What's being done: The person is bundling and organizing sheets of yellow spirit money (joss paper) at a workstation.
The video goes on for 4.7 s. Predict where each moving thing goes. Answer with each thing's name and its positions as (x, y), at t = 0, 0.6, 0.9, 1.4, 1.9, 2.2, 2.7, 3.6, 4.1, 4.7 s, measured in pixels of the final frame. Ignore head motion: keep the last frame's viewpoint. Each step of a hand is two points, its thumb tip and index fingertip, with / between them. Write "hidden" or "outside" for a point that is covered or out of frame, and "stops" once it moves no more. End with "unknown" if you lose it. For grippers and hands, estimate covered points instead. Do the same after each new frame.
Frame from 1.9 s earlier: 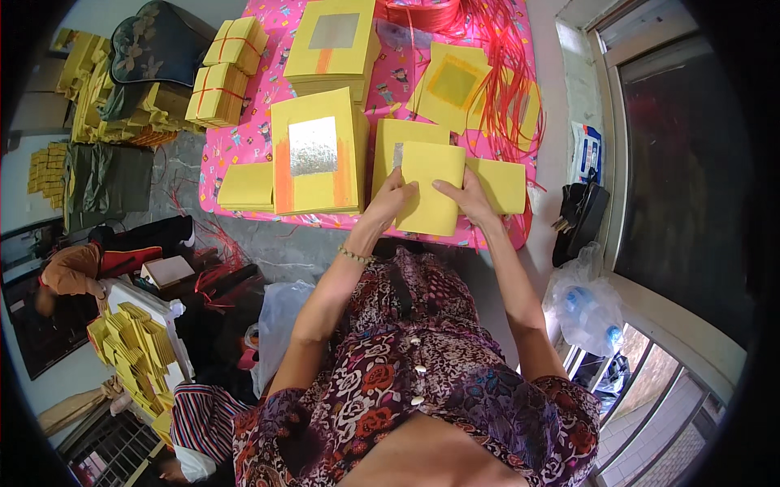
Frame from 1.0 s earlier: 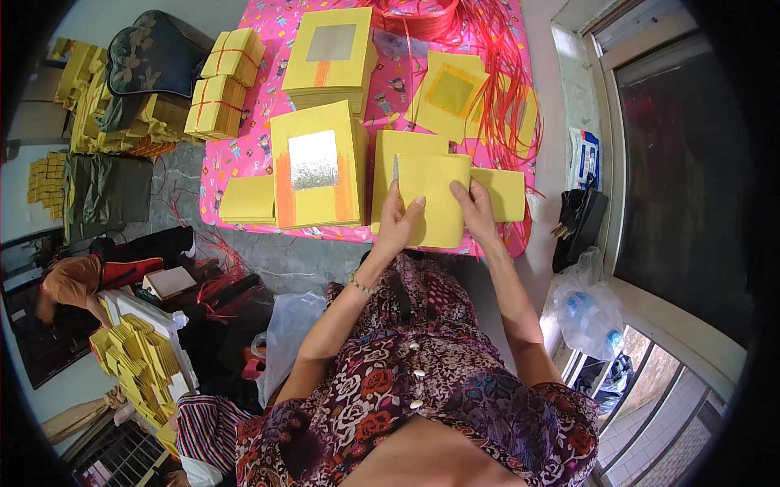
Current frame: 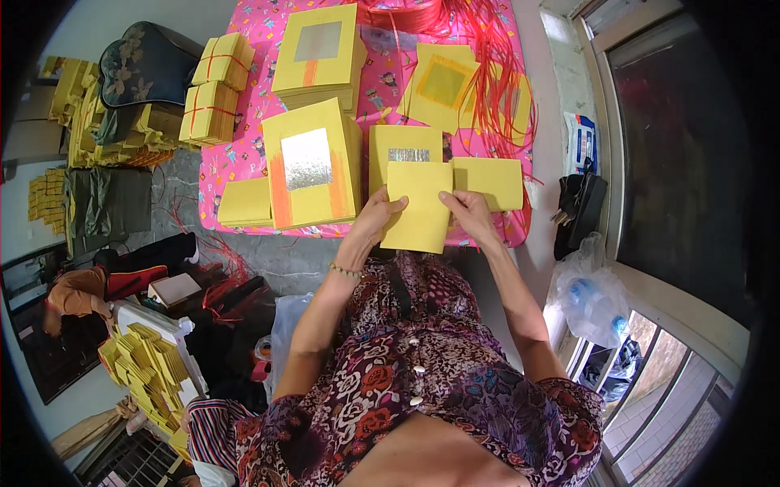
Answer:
folded yellow joss paper sheaf: (418, 206) (422, 202) (427, 199) (431, 196) (459, 207) (493, 181) (489, 184) stops
left hand: (408, 197)/(412, 186) (413, 191)/(417, 187) (415, 190)/(420, 181) (415, 189)/(418, 172) (436, 204)/(437, 186) (454, 169)/(446, 159) (454, 178)/(447, 162) (420, 205)/(421, 188) (402, 233)/(405, 212) (403, 231)/(406, 203)
right hand: (440, 196)/(438, 204) (438, 210)/(436, 224) (442, 218)/(434, 228) (447, 220)/(438, 226) (476, 206)/(477, 199) (511, 193)/(512, 194) (502, 199)/(506, 200) (465, 201)/(478, 175) (461, 211)/(461, 194) (436, 223)/(429, 207)

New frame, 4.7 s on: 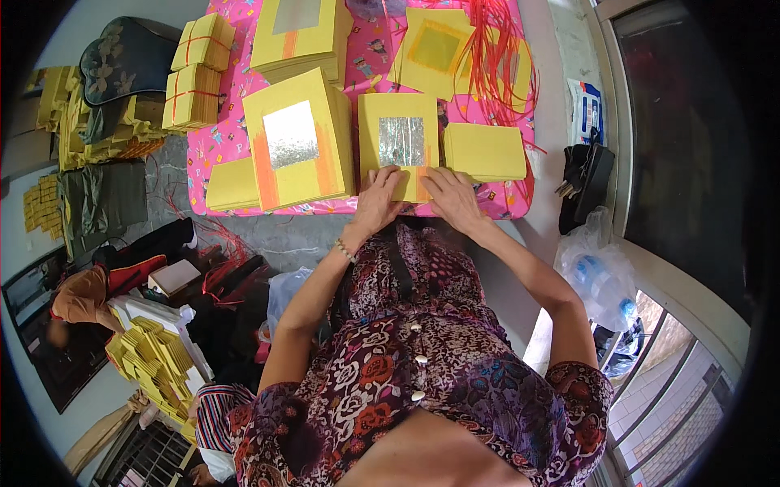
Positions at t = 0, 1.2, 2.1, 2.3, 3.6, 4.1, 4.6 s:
yellow joss paper sheaf with silver foil: (400, 145) (399, 147) (400, 145) (400, 143) (395, 109) (394, 107) (389, 104)
left hand: (401, 204)/(403, 174) (404, 197)/(405, 187) (403, 188)/(402, 186) (403, 188)/(402, 186) (415, 170)/(417, 136) unknown
right hand: (435, 194)/(428, 178) (437, 199)/(432, 187) (432, 181)/(431, 179) (432, 180)/(432, 178) (429, 109)/(431, 103) (408, 98)/(411, 87) (395, 104)/(395, 93)

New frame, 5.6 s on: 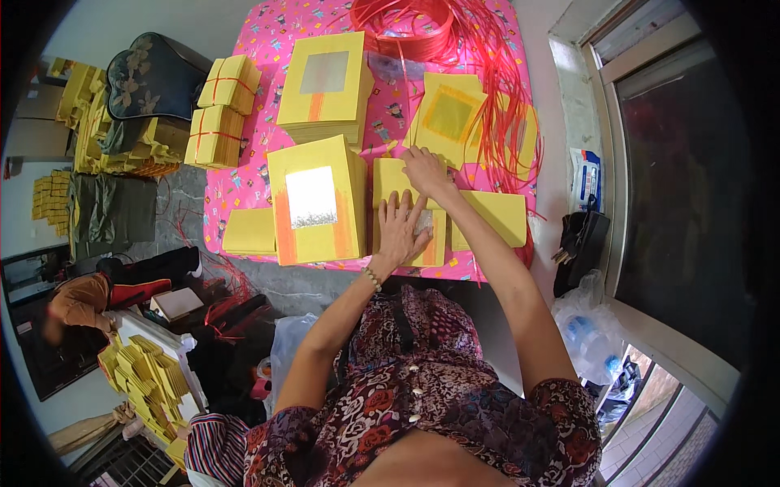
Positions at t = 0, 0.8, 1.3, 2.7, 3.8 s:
yellow joss paper sheaf with silver foil: (407, 183) (408, 183) (411, 184) (411, 185) (453, 183)
left hand: (430, 231)/(423, 196) (430, 241)/(422, 204) (432, 238)/(424, 200) (409, 236)/(394, 203) (424, 195)/(415, 191)
right hand: (405, 171)/(405, 158) (424, 215)/(422, 189) (436, 236)/(432, 210) (414, 236)/(413, 208) (481, 192)/(485, 176)

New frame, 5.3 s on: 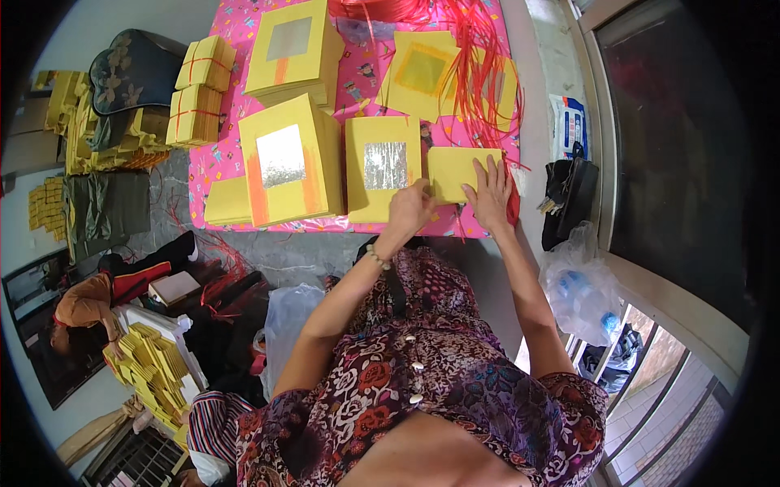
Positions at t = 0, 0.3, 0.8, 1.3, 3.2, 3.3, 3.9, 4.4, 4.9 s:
yellow joss paper sheaf with silver foil: (384, 168) (384, 168) (384, 168) (384, 168) (394, 154) (395, 156) (385, 163) (427, 160) (417, 189)
left hand: (433, 200)/(423, 187) (396, 220)/(398, 196) (397, 221)/(395, 193) (398, 221)/(395, 194) (377, 201)/(379, 187) (377, 202)/(379, 188) (372, 207)/(367, 201) (391, 204)/(392, 196) (402, 207)/(399, 181)

